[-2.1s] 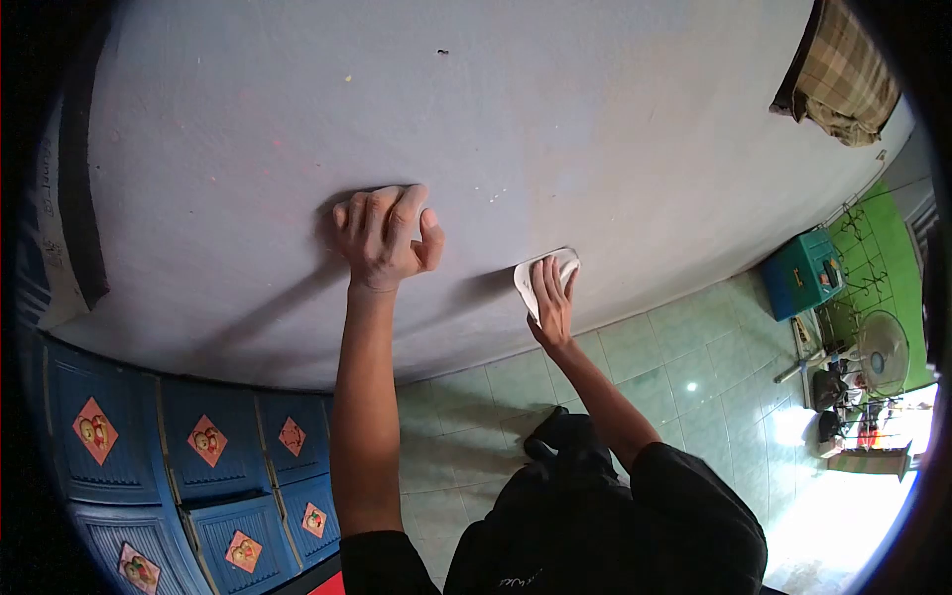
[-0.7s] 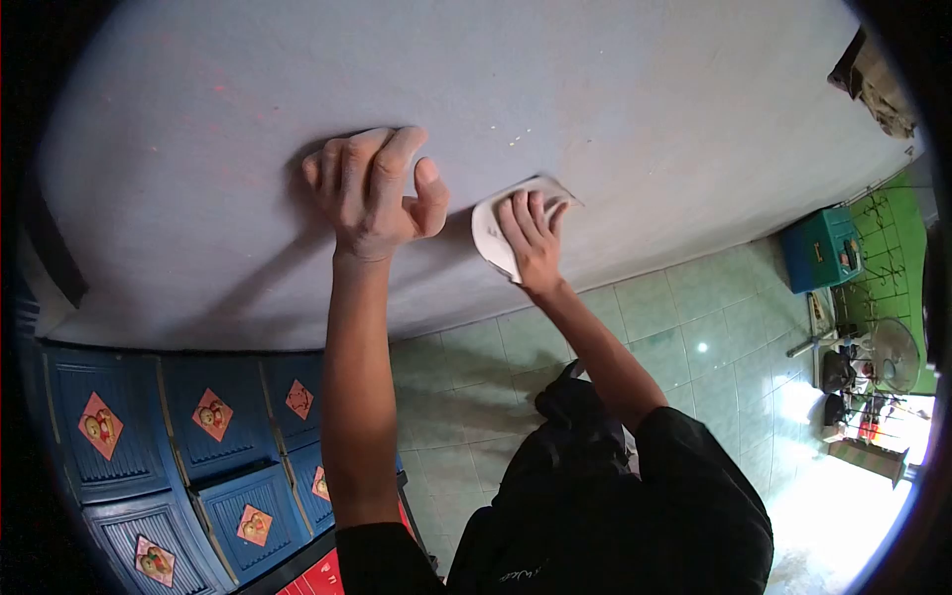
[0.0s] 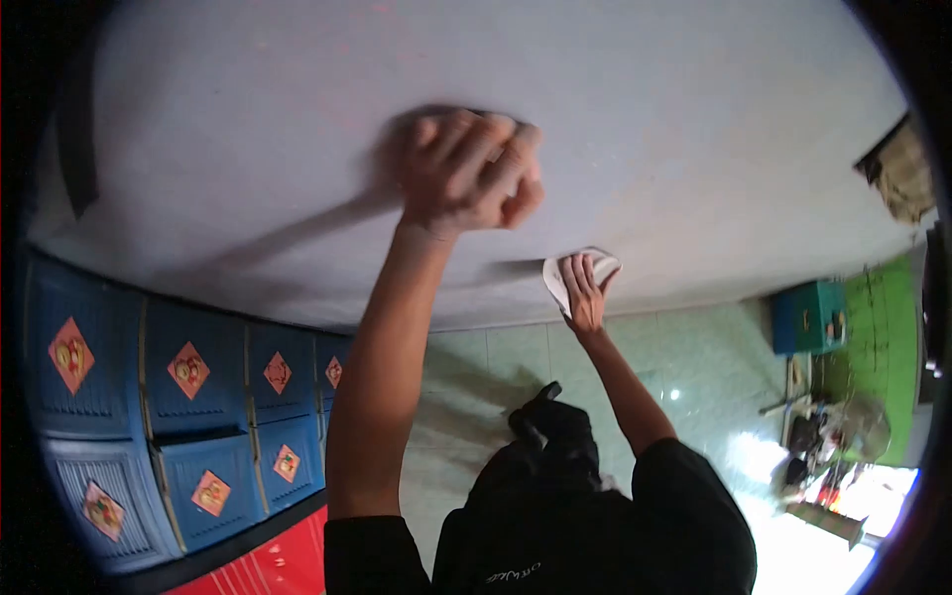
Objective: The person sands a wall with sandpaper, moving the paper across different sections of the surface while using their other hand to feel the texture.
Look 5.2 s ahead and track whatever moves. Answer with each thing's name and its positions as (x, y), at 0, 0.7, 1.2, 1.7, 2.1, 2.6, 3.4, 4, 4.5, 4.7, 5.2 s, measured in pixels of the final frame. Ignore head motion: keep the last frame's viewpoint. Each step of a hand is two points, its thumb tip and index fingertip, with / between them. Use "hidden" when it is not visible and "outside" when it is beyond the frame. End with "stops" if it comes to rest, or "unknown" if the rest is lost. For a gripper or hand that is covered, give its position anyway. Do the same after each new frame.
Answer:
folded sheet of sandpaper: (579, 277) (618, 255) (563, 283) (581, 285) (605, 277) (613, 279) (589, 286) (578, 293) (577, 290) (584, 284) (593, 289)
right hand: (552, 283)/(565, 254) (595, 246)/(624, 235) (589, 271)/(566, 261) (604, 279)/(586, 265) (631, 268)/(613, 255) (635, 269)/(620, 252) (609, 280)/(593, 265) (603, 280)/(587, 271) (600, 279)/(580, 268) (607, 279)/(588, 264) (614, 274)/(603, 264)

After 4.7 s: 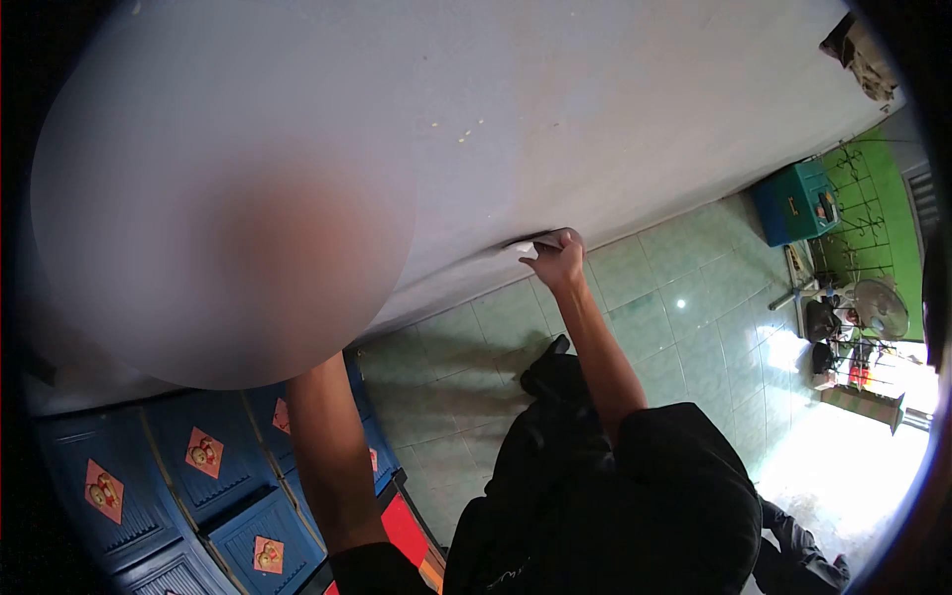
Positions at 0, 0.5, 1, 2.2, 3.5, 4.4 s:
folded sheet of sandpaper: (543, 241) (557, 239) (555, 242) (696, 169) (805, 75) (778, 93)
left hand: (348, 184)/(342, 161) (338, 182)/(338, 164) (340, 179)/(332, 161) (530, 245)/(480, 226) (477, 205)/(462, 195) (488, 211)/(454, 215)
right hand: (566, 229)/(541, 218) (575, 217)/(561, 210) (568, 223)/(552, 218) (684, 156)/(682, 143) (785, 80)/(801, 55) (756, 98)/(769, 72)

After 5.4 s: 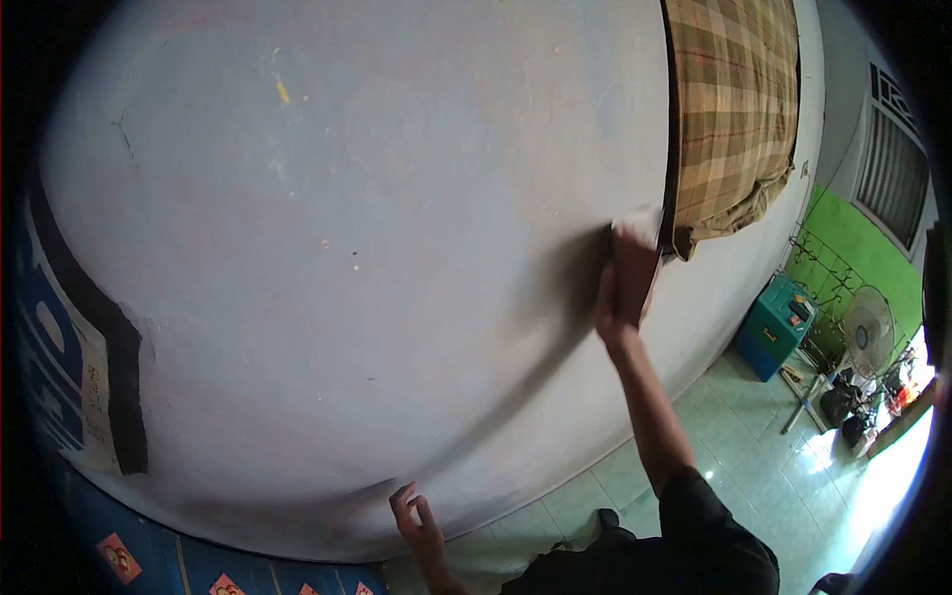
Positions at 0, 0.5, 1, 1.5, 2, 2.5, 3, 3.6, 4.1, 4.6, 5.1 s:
folded sheet of sandpaper: (637, 260) (645, 249) (653, 202) (643, 187) (640, 215) (637, 220) (628, 159) (623, 244) (625, 222) (583, 383) (598, 389)
left hand: (416, 495)/(414, 485) (425, 478)/(406, 472) (419, 475)/(403, 471) (550, 449)/(540, 441) (564, 436)/(523, 431) (558, 440)/(514, 437) (472, 470)/(451, 455) (465, 464)/(451, 452) (467, 470)/(455, 454) (466, 468)/(456, 453) (524, 461)/(521, 453)
right hand: (608, 260)/(617, 227) (629, 245)/(636, 220) (639, 214)/(639, 184) (636, 249)/(636, 189) (639, 264)/(631, 213) (631, 267)/(622, 224) (602, 193)/(609, 154) (609, 253)/(608, 227) (609, 234)/(609, 207) (565, 400)/(572, 374) (583, 404)/(590, 377)

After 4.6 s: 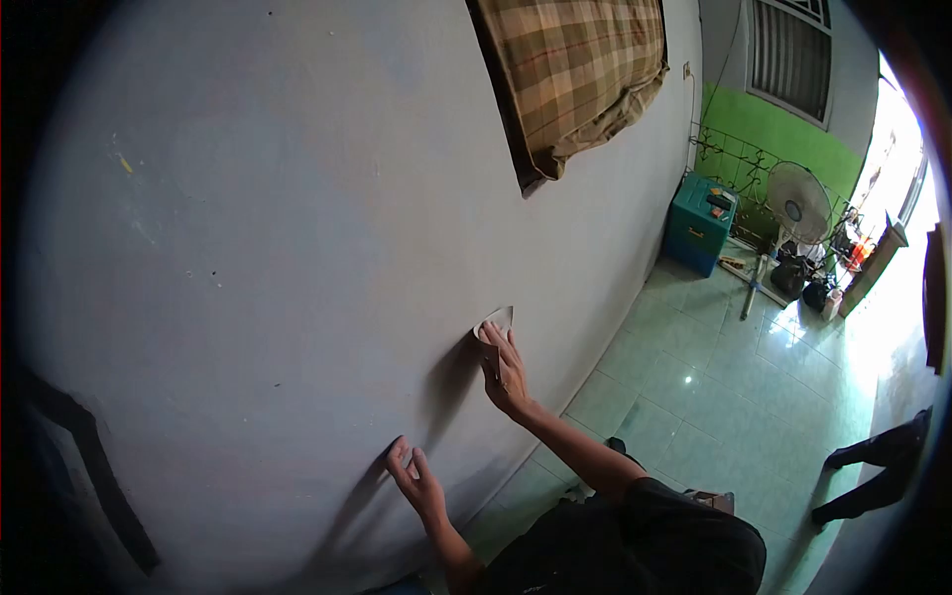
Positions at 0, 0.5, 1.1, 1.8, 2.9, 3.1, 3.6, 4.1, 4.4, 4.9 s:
folded sheet of sandpaper: (495, 329) (520, 332) (564, 289) (581, 197) (534, 290) (517, 310) (489, 329) (483, 340) (484, 345) (431, 244)
left hand: (416, 447)/(403, 437) (467, 423)/(463, 416) (538, 311)/(527, 305) (529, 313)/(515, 312) (461, 421)/(431, 432) (435, 459)/(403, 470) (420, 465)/(375, 478) stops
right hand: (484, 351)/(481, 324) (511, 350)/(507, 323) (560, 302)/(549, 278) (570, 212)/(565, 187) (521, 312)/(512, 287) (504, 335)/(496, 309) (476, 350)/(469, 325) (470, 359)/(465, 332) (474, 364)/(466, 338) (427, 279)/(407, 246)

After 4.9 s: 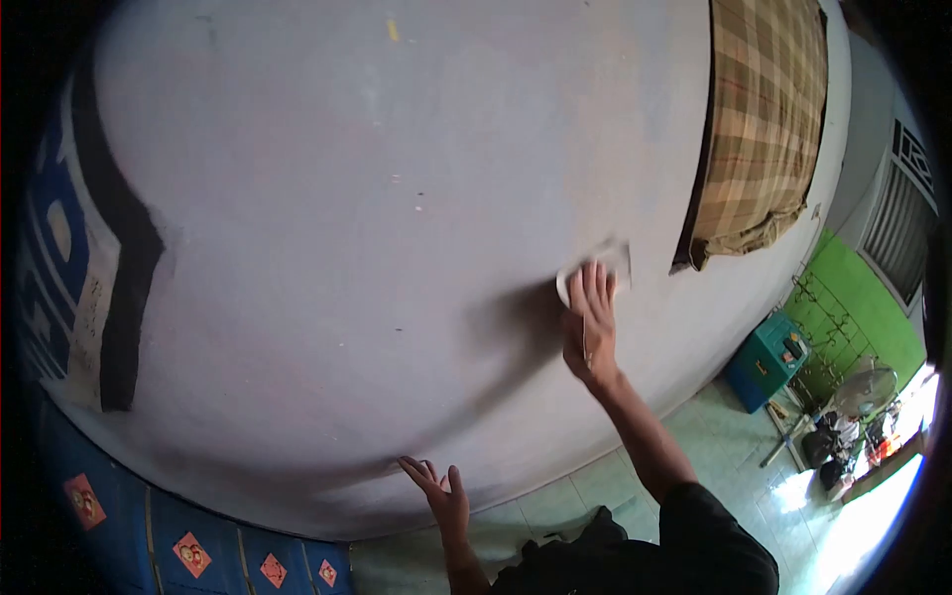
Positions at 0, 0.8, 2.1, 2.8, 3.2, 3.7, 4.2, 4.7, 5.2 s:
folded sheet of sandpaper: (593, 280) (546, 163) (439, 16) (438, 80) (412, 109) (340, 63) outside outside outside
left hand: (453, 465)/(399, 455) (450, 466)/(395, 457) (448, 470)/(394, 462) (426, 491)/(402, 476) (364, 486)/(364, 477) (327, 478)/(322, 468) (331, 482)/(324, 471) stops
right hand: (574, 307)/(572, 270) (519, 215)/(510, 144) (427, 68)/outside (434, 126)/(397, 35) (386, 165)/(363, 76) (344, 107)/(303, 24) (277, 32)/outside (273, 11)/outside (273, 22)/outside

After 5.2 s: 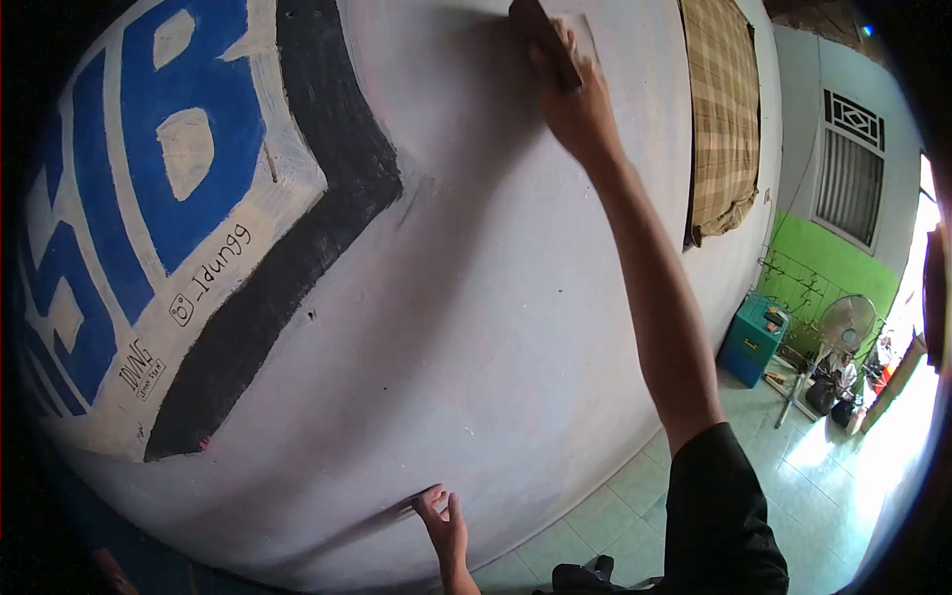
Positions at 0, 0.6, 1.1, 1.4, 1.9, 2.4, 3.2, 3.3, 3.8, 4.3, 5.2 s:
folded sheet of sandpaper: (553, 42) (554, 112) (551, 129) (549, 60) outside outside outside outside outside outside outside
left hand: (454, 493)/(440, 486) (455, 494)/(441, 486) (457, 494)/(442, 486) (456, 495)/(442, 486) (419, 449)/(418, 432) (495, 289)/(506, 266) (497, 285)/(504, 262) (495, 286)/(502, 264) (490, 292)/(496, 264) (485, 290)/(495, 265) (487, 294)/(491, 270)
right hand: (544, 59)/(548, 24) (537, 128)/(539, 88) (542, 146)/(540, 97) (539, 80)/(535, 40) outside outside outside outside outside outside outside

